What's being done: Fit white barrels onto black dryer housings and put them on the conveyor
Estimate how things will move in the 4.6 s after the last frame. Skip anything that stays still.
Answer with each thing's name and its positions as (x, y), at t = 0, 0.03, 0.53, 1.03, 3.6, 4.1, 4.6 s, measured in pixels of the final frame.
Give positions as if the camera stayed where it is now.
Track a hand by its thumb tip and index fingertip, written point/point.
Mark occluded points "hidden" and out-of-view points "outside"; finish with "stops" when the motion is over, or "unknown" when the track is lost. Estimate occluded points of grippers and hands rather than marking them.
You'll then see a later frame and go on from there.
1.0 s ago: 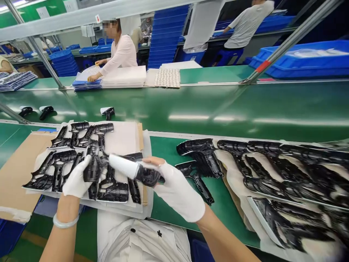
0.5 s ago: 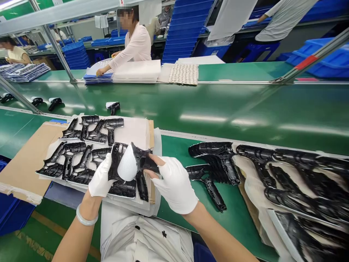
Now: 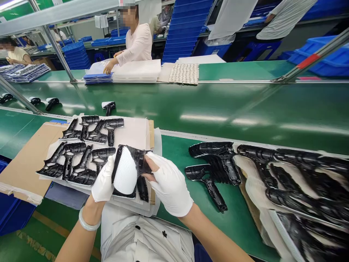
black and white dryer housing half: (118, 169) (118, 169) (122, 175) (126, 191) (142, 184) (144, 189) (143, 191)
black and white dryer housing half: (130, 170) (130, 170) (133, 168) (133, 183) (145, 172) (147, 176) (146, 177)
right hand: (144, 171)/(141, 153) (143, 171)/(140, 153) (136, 173)/(137, 169) (136, 173)/(137, 203) unknown

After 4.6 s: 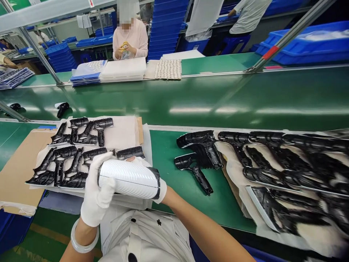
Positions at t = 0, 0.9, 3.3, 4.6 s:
black and white dryer housing half: (129, 184) (128, 182) (156, 104) (138, 105)
black and white dryer housing half: (131, 171) (134, 171) (155, 101) (137, 103)
black and white dryer housing half: (87, 135) (87, 135) (87, 135) (86, 156)
black and white dryer housing half: (102, 126) (102, 126) (102, 126) (110, 150)
left hand: (114, 174)/(110, 154) (137, 196)/(112, 151) (84, 144)/(87, 143) (86, 153)/(87, 146)

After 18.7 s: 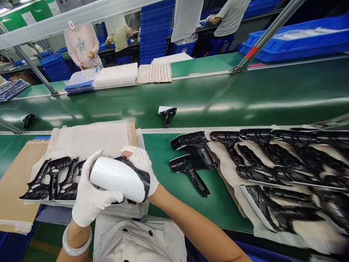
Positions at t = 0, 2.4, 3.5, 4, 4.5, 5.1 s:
black and white dryer housing half: (117, 182) hidden (140, 112) stops
black and white dryer housing half: (124, 171) hidden (140, 110) stops
black and white dryer housing half: hidden (110, 188) (61, 169) (78, 170) (94, 170) (100, 176)
black and white dryer housing half: hidden (127, 169) (119, 166) (115, 165) (108, 171) (111, 171)
left hand: (126, 190)/(99, 153) (86, 190)/(86, 185) (63, 169)/(51, 164) unknown

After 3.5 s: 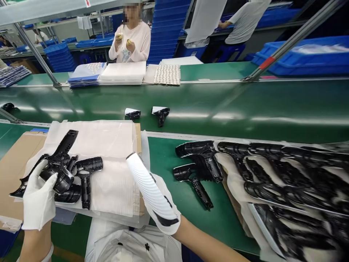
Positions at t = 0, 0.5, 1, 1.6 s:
black and white dryer housing half: (59, 169) (77, 171) (95, 174) (102, 182)
black and white dryer housing half: (123, 171) (118, 169) (110, 175) (114, 176)

